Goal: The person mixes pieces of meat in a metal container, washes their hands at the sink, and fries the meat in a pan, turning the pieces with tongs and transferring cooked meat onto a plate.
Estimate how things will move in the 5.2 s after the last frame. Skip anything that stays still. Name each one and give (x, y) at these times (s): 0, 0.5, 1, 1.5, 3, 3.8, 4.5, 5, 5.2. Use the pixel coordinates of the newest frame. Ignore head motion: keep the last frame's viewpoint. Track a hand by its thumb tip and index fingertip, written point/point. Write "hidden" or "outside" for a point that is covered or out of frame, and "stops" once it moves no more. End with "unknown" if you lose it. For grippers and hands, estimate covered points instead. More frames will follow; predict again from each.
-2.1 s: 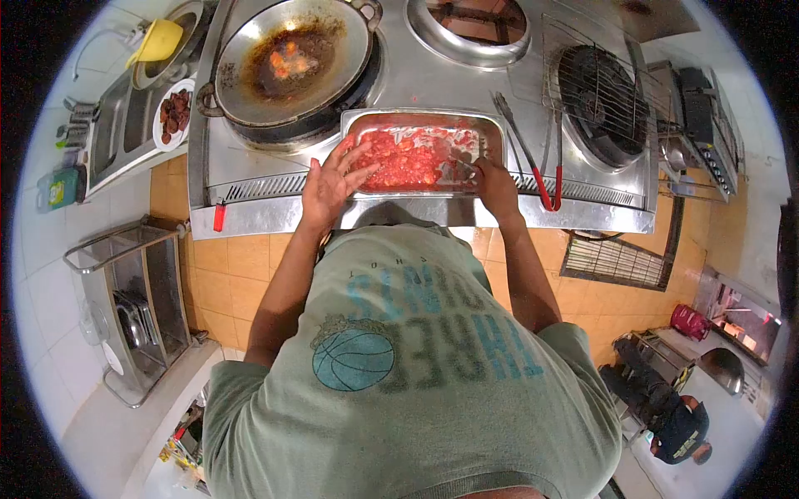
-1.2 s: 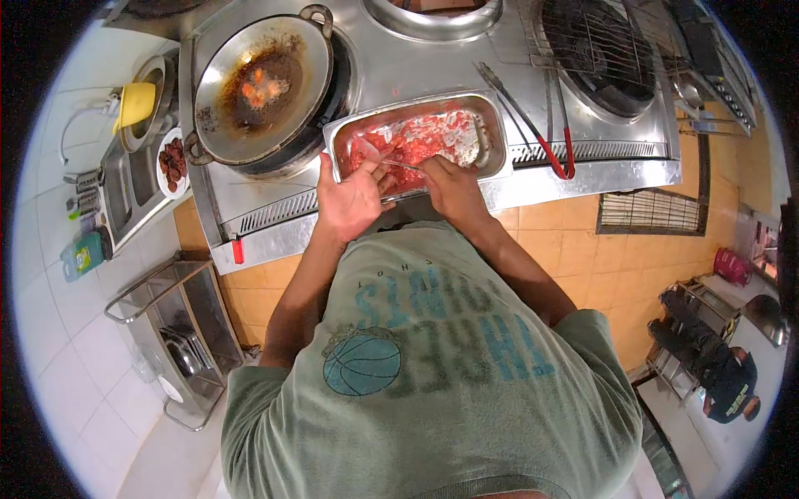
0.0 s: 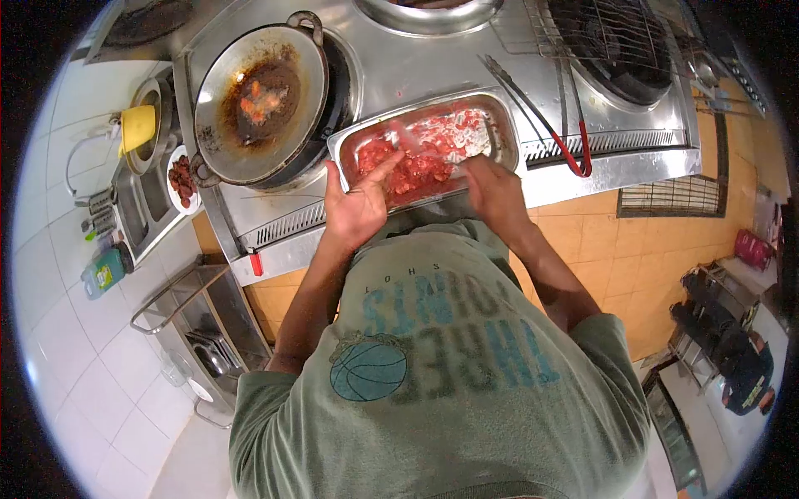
metal spoon: (431, 150) (450, 158) (415, 176) (452, 140) (473, 125) (450, 158) (439, 163) (450, 158) (451, 170)
left hand: (324, 160)/(402, 159) (301, 166)/(374, 145) (305, 170)/(380, 145) (291, 173)/(381, 139) (362, 188)/(308, 133) (316, 240)/(306, 220) (297, 241)/(295, 223) (295, 239)/(297, 220) (300, 237)/(301, 219)
right hand: (466, 174)/(464, 168) (475, 172)/(475, 167) (452, 191)/(449, 183) (481, 165)/(481, 159) (490, 175)/(479, 176) (465, 177)/(466, 173) (460, 178)/(460, 177) (474, 177)/(471, 174) (471, 174)/(469, 172)

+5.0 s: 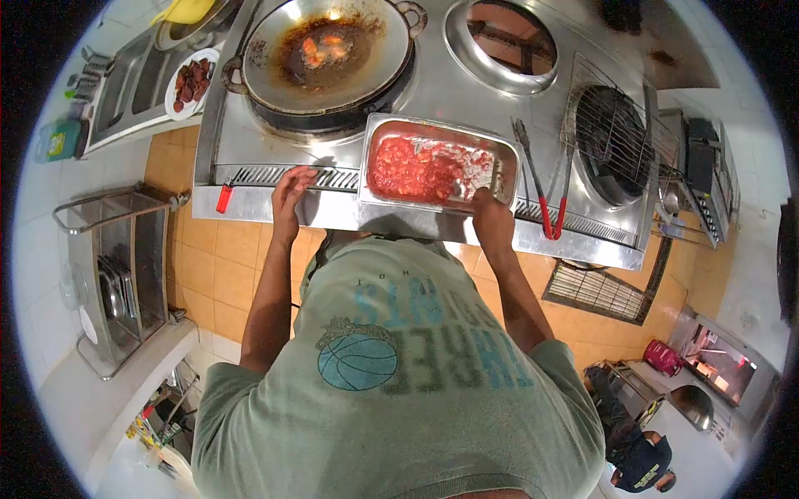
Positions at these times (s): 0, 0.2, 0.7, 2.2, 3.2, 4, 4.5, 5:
metal spoon: (467, 180) (468, 189) (481, 196) stops
red-handled metal tongs: (549, 181) (549, 181) (549, 181) (381, 43) (358, 22) (340, 28) (332, 25) (309, 27)
left hand: (300, 183)/(306, 168) (305, 184)/(311, 169) (315, 172)/(315, 157) (279, 175)/(278, 165) (284, 174)/(283, 166) stops
right hand: (481, 202)/(479, 200) (484, 197)/(482, 195) (483, 208)/(496, 197) (429, 52)/(440, 75) (394, 21)/(412, 37) (366, 22)/(388, 40) (362, 11)/(385, 29) (323, 14)/(356, 24)

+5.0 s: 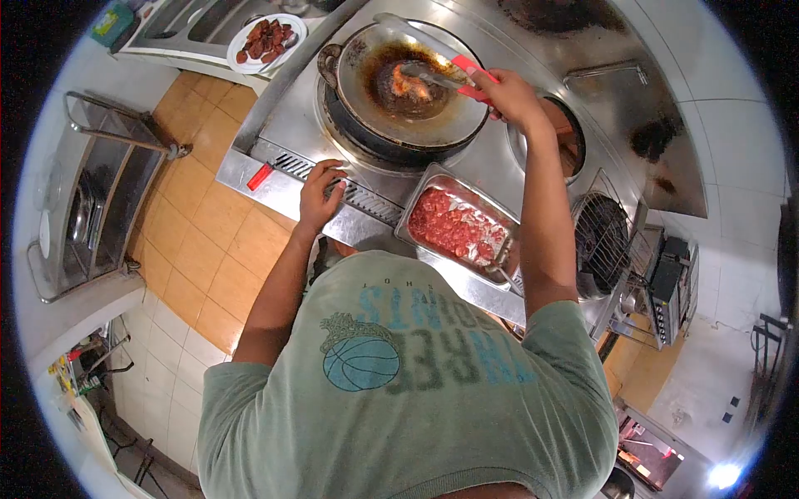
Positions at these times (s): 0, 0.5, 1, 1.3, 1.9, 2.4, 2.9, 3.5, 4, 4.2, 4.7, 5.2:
red-handled metal tongs: (443, 69) (448, 72) (450, 60) (434, 58) (466, 107) (476, 86) (461, 84) (469, 75) (488, 90) (494, 97) (492, 116) (496, 105)
right hand: (468, 69)/(477, 89) (468, 74)/(482, 89) (473, 62)/(479, 78) (451, 61)/(465, 74) (483, 97)/(489, 121) (497, 88)/(494, 107) (471, 84)/(477, 95) (486, 81)/(493, 83) (509, 90)/(512, 98) (519, 99)/(525, 108) (505, 119)/(503, 130) (509, 110)/(507, 123)

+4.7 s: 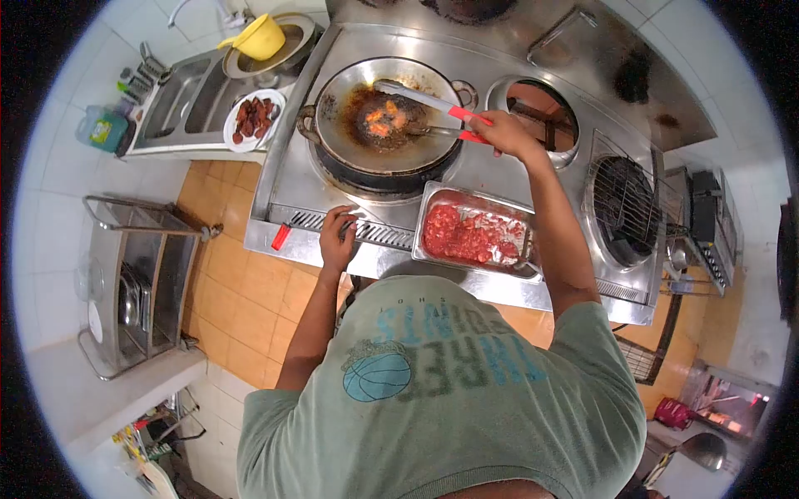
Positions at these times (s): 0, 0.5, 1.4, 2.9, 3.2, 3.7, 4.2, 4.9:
red-handled metal tongs: (447, 120) (443, 108) (432, 97) (536, 301) (568, 299) (571, 293) stops
left hand: (355, 224)/(354, 220) (352, 224)/(353, 220) (351, 224)/(352, 220) (377, 316)/(380, 309) (376, 329)/(372, 318) (359, 304)/(385, 284) (201, 309)/(225, 288) (151, 192)/(170, 182)
right hand: (465, 118)/(473, 128) (465, 108)/(473, 121) (444, 90)/(465, 101) (550, 333)/(554, 330) (569, 332)/(571, 333) (557, 328)/(578, 319) (494, 270)/(531, 260) (210, 29)/(215, 20)

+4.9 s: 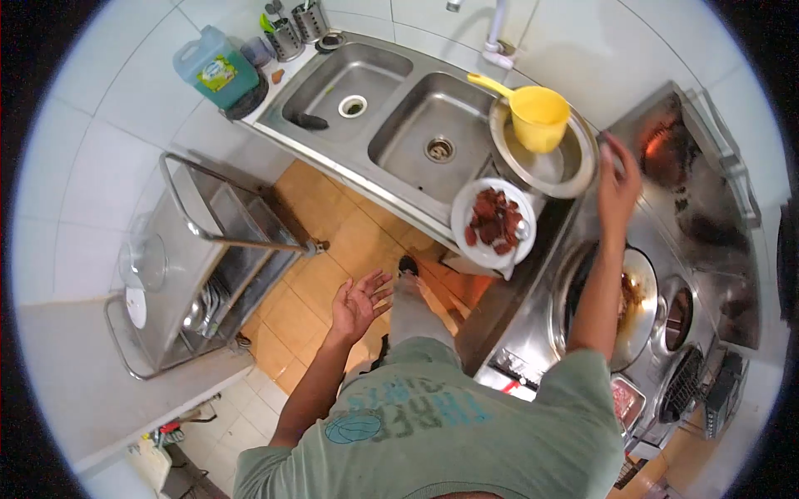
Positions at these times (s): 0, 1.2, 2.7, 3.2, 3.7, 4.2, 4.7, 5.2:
white curved faucet spout: (499, 15) outside (494, 1) stops
left hand: (349, 276)/(380, 270) (408, 66)/(428, 76) (423, 59)/(429, 56) (422, 47)/(434, 47) (433, 43)/(436, 44) (436, 36)/(434, 36) (427, 44)/(429, 44) (364, 94)/(370, 91)
right hand: (603, 151)/(607, 137) outside/(461, 3) (501, 69)/(507, 62) (519, 54)/(524, 52) (474, 68)/(476, 66) (392, 179)/(389, 179) (394, 196)/(393, 195) (396, 261)/(399, 260)

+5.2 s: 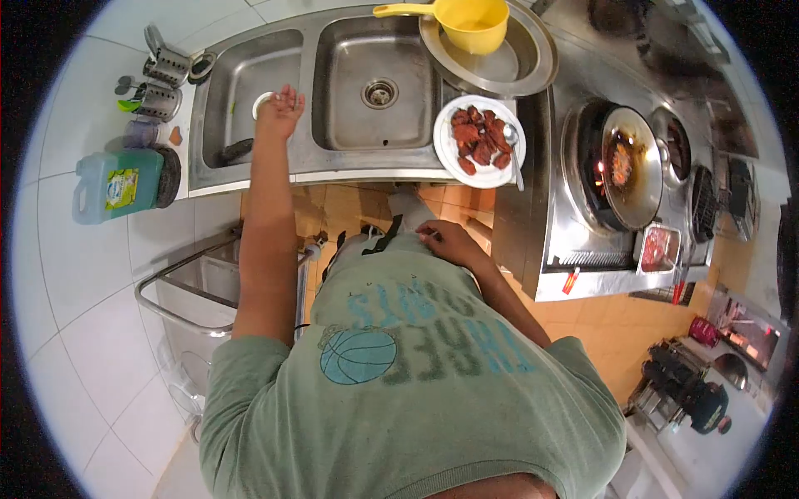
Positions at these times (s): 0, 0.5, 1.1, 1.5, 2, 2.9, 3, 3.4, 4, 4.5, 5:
left hand: (274, 95)/(278, 88) (278, 140)/(276, 134) (390, 307)/(390, 300) (411, 372)/(408, 369) (440, 399)/(445, 391) (675, 307)/(672, 284) (666, 362)/(672, 337) (600, 341)/(597, 349) (743, 311)/(744, 299) (685, 462)/(687, 452) (671, 232)/(660, 217)
right hand: (421, 237)/(420, 232) (447, 295)/(446, 285) (514, 317)/(502, 308) (526, 337)/(517, 328) (564, 354)/(559, 350) (592, 343)/(591, 344) (598, 337)/(597, 339) (609, 323)/(606, 323) (602, 339)/(599, 341) (596, 321)/(594, 320) (663, 306)/(660, 308)

